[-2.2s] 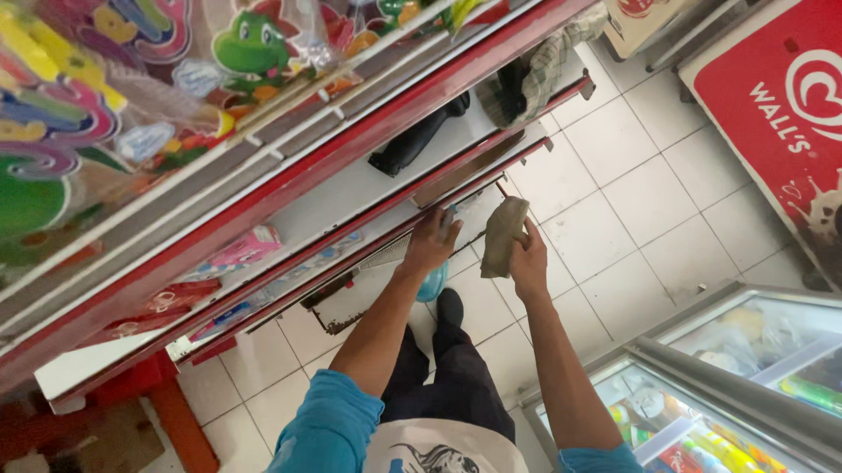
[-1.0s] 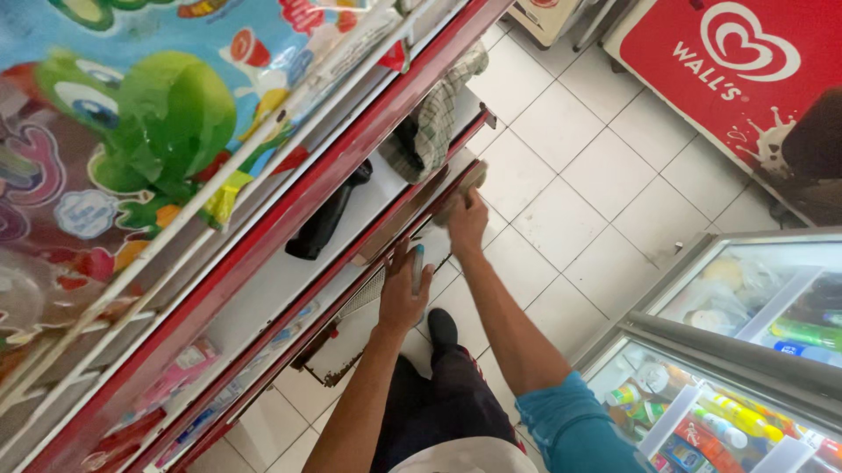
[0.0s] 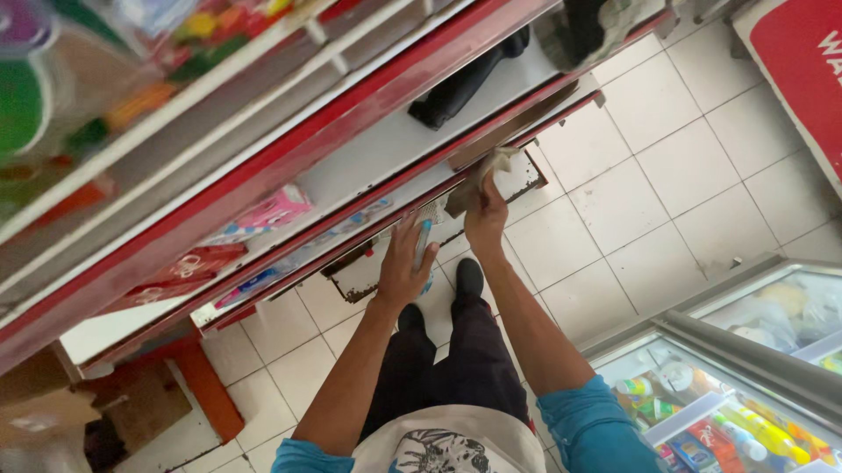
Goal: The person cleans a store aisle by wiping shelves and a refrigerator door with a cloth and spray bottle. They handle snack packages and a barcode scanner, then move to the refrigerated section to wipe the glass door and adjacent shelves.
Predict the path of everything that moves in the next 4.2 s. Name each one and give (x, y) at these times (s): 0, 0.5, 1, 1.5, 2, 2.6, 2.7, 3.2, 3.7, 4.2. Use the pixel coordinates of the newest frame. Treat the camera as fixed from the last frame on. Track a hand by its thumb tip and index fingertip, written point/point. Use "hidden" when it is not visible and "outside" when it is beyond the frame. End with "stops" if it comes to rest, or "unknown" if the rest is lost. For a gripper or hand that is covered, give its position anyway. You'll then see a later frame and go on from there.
olive-beige cleaning cloth: (476, 180) (419, 222) (417, 234) (496, 195) (536, 141) (568, 146) (576, 119) (281, 130) (131, 229) (193, 189)
blue spray bottle: (424, 250) (377, 282) (391, 294) (430, 254) (467, 212) (529, 237) (510, 254) (251, 421) outside outside
left hand: (435, 245)/(424, 221) (388, 273)/(376, 252) (397, 276)/(377, 253) (444, 242)/(427, 216) (483, 213)/(471, 188) (545, 205)/(533, 166) (523, 221)/(510, 171) (176, 437)/(163, 315) outside outside/(19, 456)
right hand: (474, 198)/(479, 169) (422, 233)/(425, 203) (425, 235)/(411, 220) (504, 210)/(495, 193) (545, 143)/(544, 126) (568, 178)/(564, 151) (602, 133)/(604, 114) (309, 203)/(240, 177) (174, 262)/(58, 289) (205, 252)/(120, 240)

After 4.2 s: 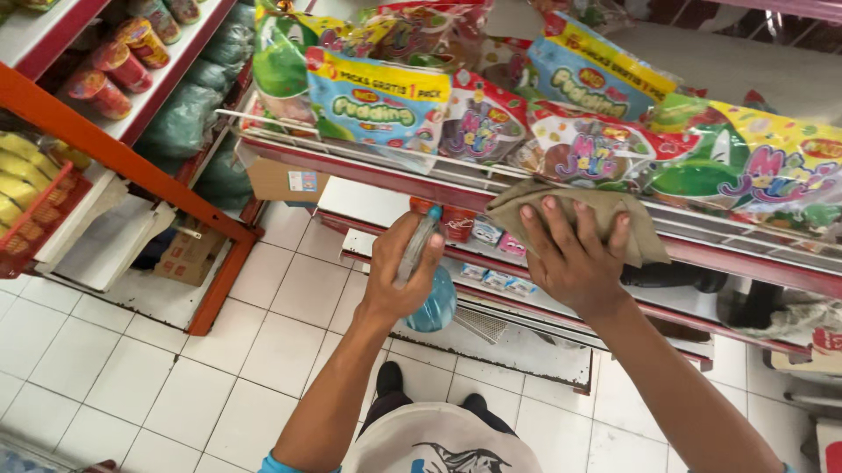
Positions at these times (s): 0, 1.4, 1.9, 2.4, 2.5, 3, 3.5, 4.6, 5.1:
olive-beige cleaning cloth: (576, 218) (380, 167) (453, 188) (644, 242) (652, 247) outside outside outside outside
blue spray bottle: (426, 284) (336, 256) (385, 267) (537, 291) (549, 293) (642, 181) (520, 147) (286, 91) (367, 117)
left hand: (441, 235)/(432, 241) (308, 218)/(319, 189) (373, 237)/(380, 206) (561, 282)/(567, 245) (579, 287)/(586, 246) (690, 101)/(696, 5) (550, 50)/outside outside (338, 16)/outside
right hand: (531, 239)/(525, 206) (372, 201)/(338, 168) (442, 220)/(410, 190) (615, 268)/(596, 234) (634, 276)/(617, 242) outside (698, 23)/outside outside (491, 27)/outside

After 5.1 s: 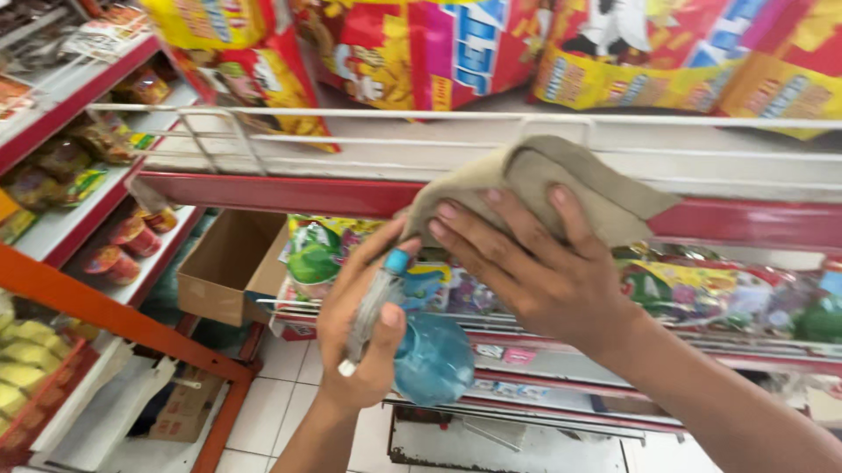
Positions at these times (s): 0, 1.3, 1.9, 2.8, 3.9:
olive-beige cleaning cloth: (539, 188) (684, 454) (644, 438) outside (572, 412)
blue spray bottle: (417, 346) (602, 412) (586, 419) (563, 418) hidden
left hand: (400, 303)/(413, 243) (619, 409)/(597, 376) (602, 427)/(587, 395) (527, 440)/(525, 444) (554, 435)/(540, 428)
right hand: (480, 255)/(445, 224) outside/(712, 460) (660, 453)/(665, 448) outside (580, 441)/(582, 417)

